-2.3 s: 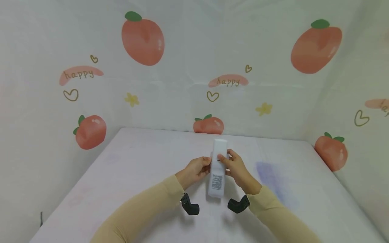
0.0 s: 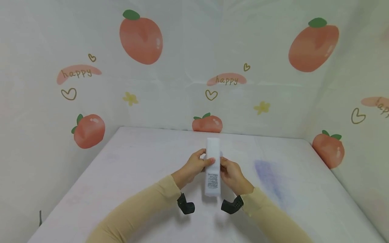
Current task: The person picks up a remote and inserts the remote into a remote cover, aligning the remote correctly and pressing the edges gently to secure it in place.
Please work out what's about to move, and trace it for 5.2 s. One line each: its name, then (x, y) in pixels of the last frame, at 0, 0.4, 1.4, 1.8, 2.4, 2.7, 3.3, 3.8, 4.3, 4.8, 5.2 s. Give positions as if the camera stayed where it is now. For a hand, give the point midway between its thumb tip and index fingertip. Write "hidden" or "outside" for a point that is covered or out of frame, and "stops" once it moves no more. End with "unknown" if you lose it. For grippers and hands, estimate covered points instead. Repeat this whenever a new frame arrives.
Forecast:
right hand: (217, 158) (218, 152) (218, 152) (216, 153) (217, 150) (217, 147) (217, 157) (220, 155) (220, 154) (219, 148) (218, 154)

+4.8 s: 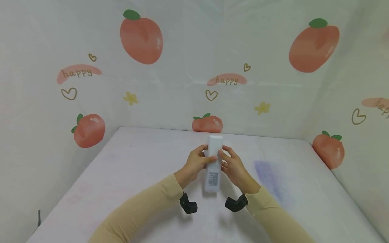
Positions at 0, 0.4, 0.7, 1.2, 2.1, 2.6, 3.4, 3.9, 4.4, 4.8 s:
white remote with clear cover: (213, 164) (214, 170) (214, 168) (214, 167) (214, 167) (214, 168) (209, 171) (213, 171) (213, 173) (211, 174)
left hand: (213, 153) (213, 158) (208, 145) (207, 153) (208, 152) (206, 154) (204, 144) (203, 157) (205, 159) (204, 146)
right hand: (218, 148) (218, 154) (219, 153) (218, 153) (218, 152) (218, 153) (213, 157) (215, 156) (214, 158) (213, 159)

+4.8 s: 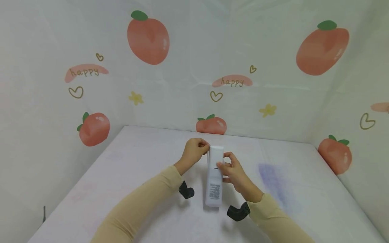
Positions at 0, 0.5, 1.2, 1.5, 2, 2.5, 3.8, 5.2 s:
left hand: (208, 147) (206, 141) (212, 141) (212, 143) (212, 147) (210, 146) (213, 153) (214, 151)
right hand: (217, 161) (215, 158) (218, 154) (219, 154) (219, 153) (223, 148) (221, 161) (225, 146)

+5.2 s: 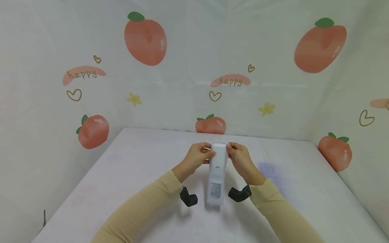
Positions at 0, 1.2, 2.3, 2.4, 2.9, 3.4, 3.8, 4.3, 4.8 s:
white remote with clear cover: (217, 174) (216, 176) (212, 171) (212, 171) (214, 164) (218, 156) (216, 156) (216, 157) (215, 171)
left hand: (214, 151) (215, 153) (209, 148) (209, 149) (211, 159) (210, 157) (210, 155) (211, 153) (210, 167)
right hand: (225, 146) (226, 148) (216, 161) (216, 160) (219, 155) (222, 152) (220, 156) (221, 157) (218, 170)

